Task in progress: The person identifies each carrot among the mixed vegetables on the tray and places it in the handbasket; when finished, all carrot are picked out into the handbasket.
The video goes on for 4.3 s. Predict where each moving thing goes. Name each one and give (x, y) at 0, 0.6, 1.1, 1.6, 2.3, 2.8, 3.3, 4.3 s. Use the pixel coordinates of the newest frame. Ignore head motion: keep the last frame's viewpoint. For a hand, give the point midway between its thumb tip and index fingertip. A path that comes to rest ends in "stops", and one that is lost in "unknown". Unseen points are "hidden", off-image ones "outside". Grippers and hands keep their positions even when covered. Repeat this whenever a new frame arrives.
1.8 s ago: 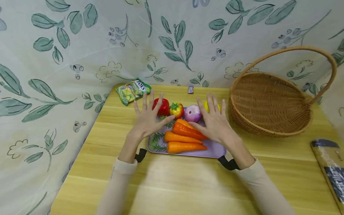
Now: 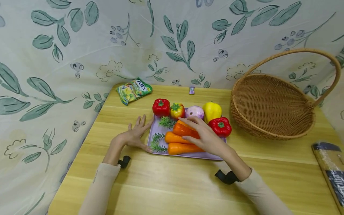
dark orange carrot: (185, 131) (185, 131) (190, 131) (208, 127) (270, 112) (272, 94) (258, 104) (252, 109)
right hand: (184, 129) (184, 130) (188, 129) (208, 123) (270, 98) (275, 79) (266, 92) (261, 98)

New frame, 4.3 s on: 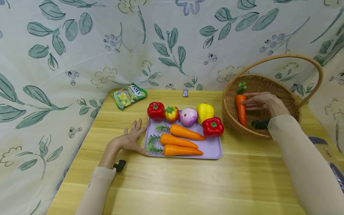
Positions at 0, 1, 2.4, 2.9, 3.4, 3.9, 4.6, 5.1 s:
orange carrot: (181, 151) (181, 151) (181, 151) (176, 151) (176, 151) (179, 151) (202, 136) (229, 124)
right hand: (251, 98) (248, 92) (175, 148) (173, 151) (172, 151) (175, 151) (201, 136) (229, 117)

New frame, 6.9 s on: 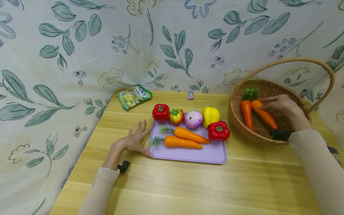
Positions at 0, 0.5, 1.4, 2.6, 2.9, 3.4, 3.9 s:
orange carrot: (263, 113) (256, 117) stops
right hand: (266, 103) (261, 106) (260, 106) (218, 113) (191, 127) (175, 138) (172, 142)

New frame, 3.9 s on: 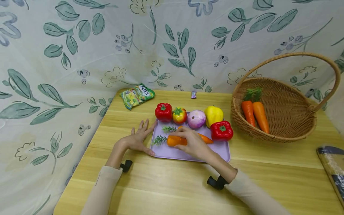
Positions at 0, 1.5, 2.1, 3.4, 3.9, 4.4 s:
orange carrot: (180, 142) (192, 147) (211, 141) (278, 101) (269, 106) (261, 110)
right hand: (175, 142) (185, 142) (204, 133) (277, 85) unknown

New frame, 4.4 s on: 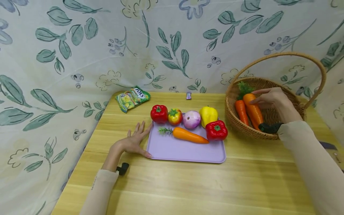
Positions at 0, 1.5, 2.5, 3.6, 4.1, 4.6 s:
orange carrot: (189, 136) (189, 136) (189, 136) (182, 134) (181, 139) (188, 142)
right hand: (254, 96) (255, 93) (214, 110) (178, 135) (177, 139) (179, 135)

